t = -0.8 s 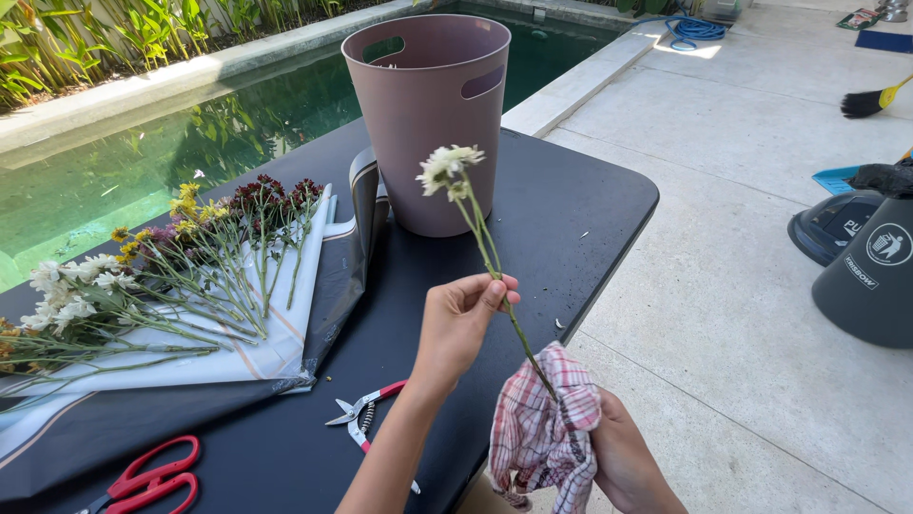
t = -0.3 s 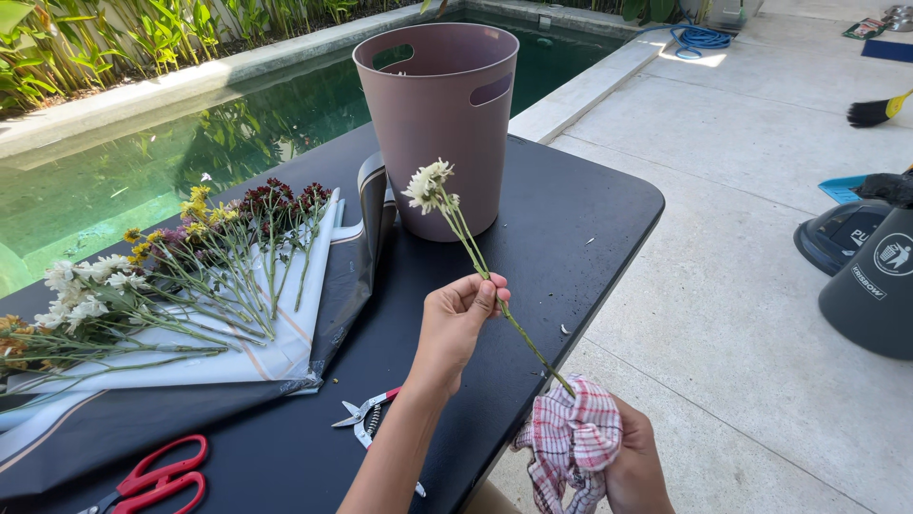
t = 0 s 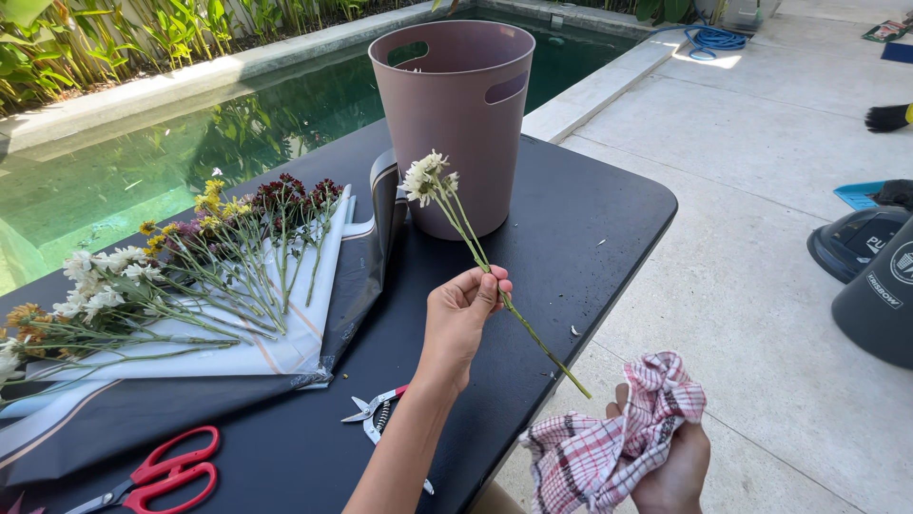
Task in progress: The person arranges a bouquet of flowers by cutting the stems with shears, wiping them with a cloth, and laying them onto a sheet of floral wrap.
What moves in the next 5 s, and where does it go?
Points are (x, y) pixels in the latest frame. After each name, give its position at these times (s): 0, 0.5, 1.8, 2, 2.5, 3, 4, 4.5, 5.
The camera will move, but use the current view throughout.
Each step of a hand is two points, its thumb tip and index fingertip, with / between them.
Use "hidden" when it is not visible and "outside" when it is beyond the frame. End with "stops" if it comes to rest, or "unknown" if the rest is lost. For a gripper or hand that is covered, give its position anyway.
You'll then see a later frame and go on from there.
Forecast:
white flower stem: (485, 268) (502, 262) (349, 261) (342, 266) (355, 265) (390, 246) (238, 243) (265, 230) (296, 218)
red and white checkered cloth: (622, 435) (552, 414) (467, 293) stops
left hand: (495, 273)/(508, 284) (509, 282)/(525, 289) (349, 279)/(363, 259) (332, 274)/(345, 268) (335, 271)/(352, 268) (299, 273)/(319, 262) (53, 402)/(63, 377) (63, 414)/(77, 389) (63, 414)/(77, 391)
right hand: (668, 388)/(649, 394) (547, 379)/(531, 362) (405, 346)/(407, 352) (405, 348)/(409, 360) (413, 351)/(412, 361) (417, 331)/(411, 332) (276, 320)/(272, 318) (297, 300)/(295, 289) (323, 282)/(324, 267)

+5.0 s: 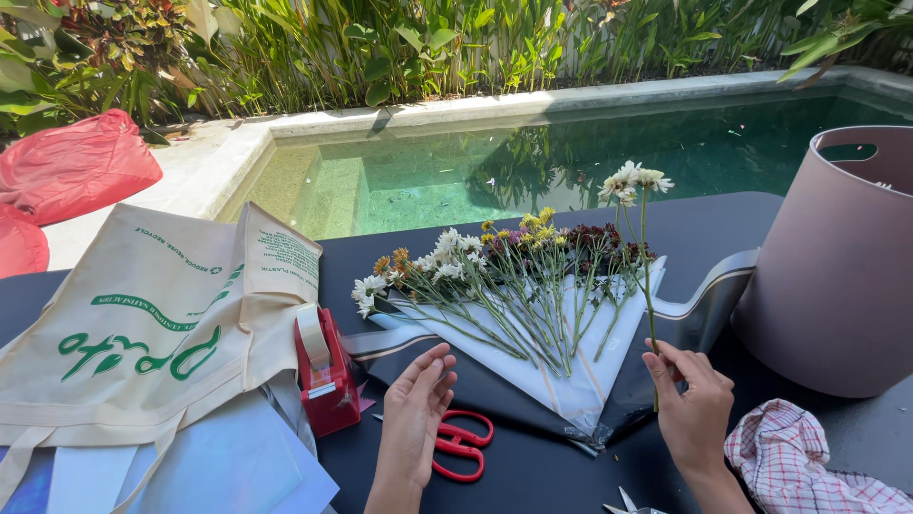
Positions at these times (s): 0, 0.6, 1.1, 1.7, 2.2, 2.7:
white flower stem: (648, 286) (606, 247) (548, 271) (598, 262) (576, 268) (566, 291)
left hand: (439, 360)/(447, 346) (515, 364)/(514, 347) (529, 388)/(512, 358) (528, 392)/(511, 357) (590, 391)/(572, 359) (588, 391)/(567, 366)
right hand: (646, 357)/(650, 342) (602, 307)/(604, 306) (558, 320)/(561, 321) (595, 305)/(601, 310) (570, 301)/(577, 310) (557, 317)/(573, 326)

